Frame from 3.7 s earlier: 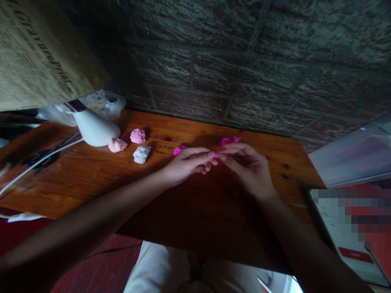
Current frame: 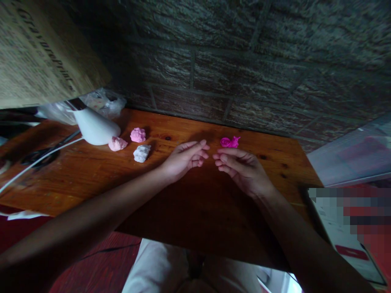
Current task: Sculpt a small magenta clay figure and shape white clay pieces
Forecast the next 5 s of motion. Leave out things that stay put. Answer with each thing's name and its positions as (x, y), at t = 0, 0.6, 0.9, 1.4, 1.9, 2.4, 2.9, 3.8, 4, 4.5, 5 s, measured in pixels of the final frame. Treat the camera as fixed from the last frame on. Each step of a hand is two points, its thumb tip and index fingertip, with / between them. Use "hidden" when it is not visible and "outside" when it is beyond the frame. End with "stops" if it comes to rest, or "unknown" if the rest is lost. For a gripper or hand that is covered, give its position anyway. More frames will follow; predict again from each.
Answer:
small magenta clay piece: hidden hidden (220, 161) (222, 159) (224, 157) (229, 154) hidden hidden hidden (220, 156) (214, 157)
left hand: (209, 141)/(208, 149) (208, 141)/(208, 150) (209, 141)/(208, 150) (209, 142)/(208, 151) (209, 142)/(209, 151) (209, 142)/(209, 151) (209, 141)/(209, 151) (212, 143)/(211, 153) (212, 145)/(213, 154) (219, 163)/(224, 151) (219, 163)/(223, 156)
right hand: (222, 159)/(220, 152) (219, 161)/(220, 160) (218, 158)/(215, 162) (217, 162)/(218, 158) (224, 153)/(218, 161) (230, 153)/(221, 149) (227, 154)/(221, 150) (217, 164)/(217, 164) (216, 166)/(219, 165) (221, 157)/(214, 154) (217, 159)/(216, 159)

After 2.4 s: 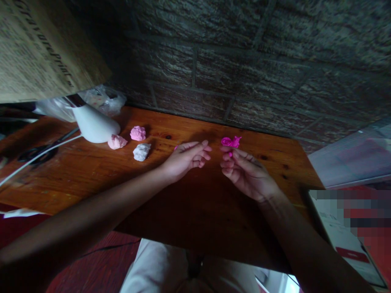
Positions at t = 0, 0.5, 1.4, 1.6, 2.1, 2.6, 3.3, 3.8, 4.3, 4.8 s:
small magenta clay piece: (230, 155) hidden hidden hidden (221, 156) (215, 157) (210, 159) (208, 157) (208, 155) (209, 148)
left hand: (210, 142)/(210, 152) (211, 142)/(210, 151) (213, 143)/(212, 153) (214, 145)/(214, 154) (221, 164)/(226, 151) (221, 163)/(224, 156) (220, 166)/(211, 163) (220, 165)/(208, 162) (218, 162)/(210, 162) (213, 144)/(223, 148)
right hand: (232, 154)/(223, 150) (229, 154)/(223, 151) (219, 164)/(219, 164) (217, 166)/(220, 166) (223, 158)/(215, 154) (218, 160)/(217, 160) (221, 155)/(218, 156) (219, 157)/(215, 159) (217, 158)/(214, 163) (220, 156)/(215, 160)

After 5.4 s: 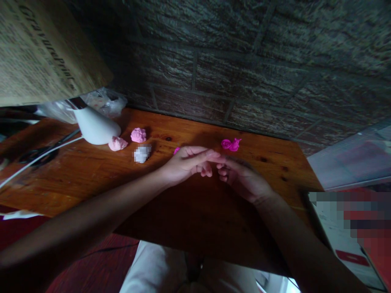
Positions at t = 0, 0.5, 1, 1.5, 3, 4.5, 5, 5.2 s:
left hand: (216, 154)/(218, 159) (221, 164)/(217, 177) (221, 160)/(221, 172) (219, 164)/(219, 170) (219, 159)/(219, 165) (219, 160)/(218, 166) (220, 163)/(220, 168) (221, 163)/(221, 167)
right hand: (219, 158)/(215, 160) (218, 164)/(210, 156) (220, 162)/(214, 157) (221, 162)/(214, 158) (221, 159)/(216, 158) (228, 157)/(221, 150) (222, 159)/(223, 153) (223, 159)/(223, 152)

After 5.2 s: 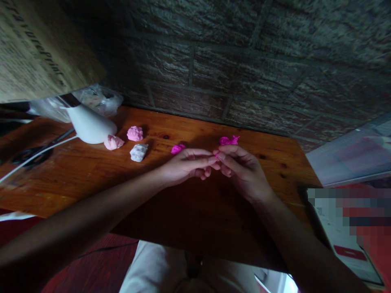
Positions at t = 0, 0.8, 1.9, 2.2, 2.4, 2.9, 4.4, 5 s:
small magenta clay piece: (218, 155) (217, 156) (216, 157) (218, 156) (218, 155) (217, 154) (211, 170) (211, 170)
magenta clay lump: (178, 149) (178, 149) (178, 149) (178, 149) (178, 149) (178, 149) (207, 152) (211, 153)
left hand: (218, 161)/(219, 166) (218, 159)/(218, 165) (217, 156)/(217, 165) (217, 154)/(218, 163) (217, 155)/(218, 161) (218, 159)/(218, 163) (208, 164)/(209, 153) (208, 158)/(209, 148)
right hand: (220, 157)/(220, 150) (219, 158)/(219, 152) (218, 160)/(218, 146) (223, 156)/(223, 147) (224, 155)/(223, 147) (220, 158)/(220, 146) (212, 158)/(210, 156) (214, 154)/(213, 151)

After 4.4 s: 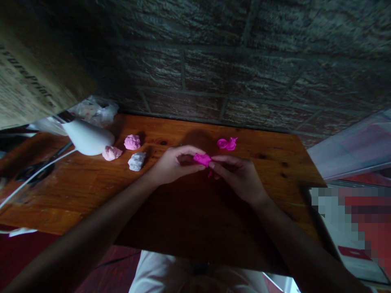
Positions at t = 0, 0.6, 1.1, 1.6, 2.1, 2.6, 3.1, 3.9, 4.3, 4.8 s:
magenta clay lump: (202, 160) (206, 160) (206, 154) (206, 161) (207, 163) (202, 157) (178, 155) hidden hidden (179, 158)
tiny magenta clay bit: hidden hidden hidden hidden hidden hidden (220, 161) (211, 160) (209, 161) (217, 158)
left hand: (205, 170)/(205, 158) (204, 165)/(205, 154) (203, 160)/(205, 150) (207, 168)/(209, 155) (208, 169)/(206, 160) (204, 158)/(203, 154) (186, 160)/(187, 151) (209, 165)/(213, 162) (206, 165)/(211, 164) (182, 149)/(182, 149)
right hand: (208, 166)/(206, 162) (210, 161)/(209, 156) (211, 162)/(211, 154) (213, 163)/(209, 155) (208, 168)/(208, 166) (212, 163)/(214, 157) (222, 162)/(216, 154) (211, 163)/(209, 163) (208, 165)/(207, 167) (220, 158)/(220, 154)

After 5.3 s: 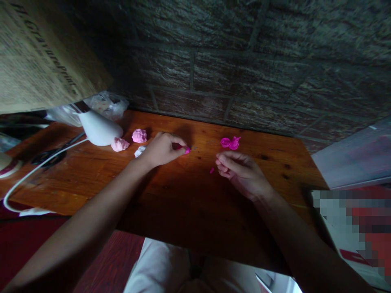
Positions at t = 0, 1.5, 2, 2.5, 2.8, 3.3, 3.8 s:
left hand: (189, 148)/(189, 150) (212, 163)/(210, 161) (213, 173)/(215, 174) (231, 145)/(236, 146) (229, 158)/(226, 155) (211, 156)/(211, 151) (214, 169)/(216, 166)
right hand: (218, 156)/(217, 158) (228, 151)/(223, 146) (244, 149)/(235, 146) (251, 145)/(240, 138) (245, 150)/(236, 146) (228, 149)/(222, 148) (217, 156)/(214, 155)

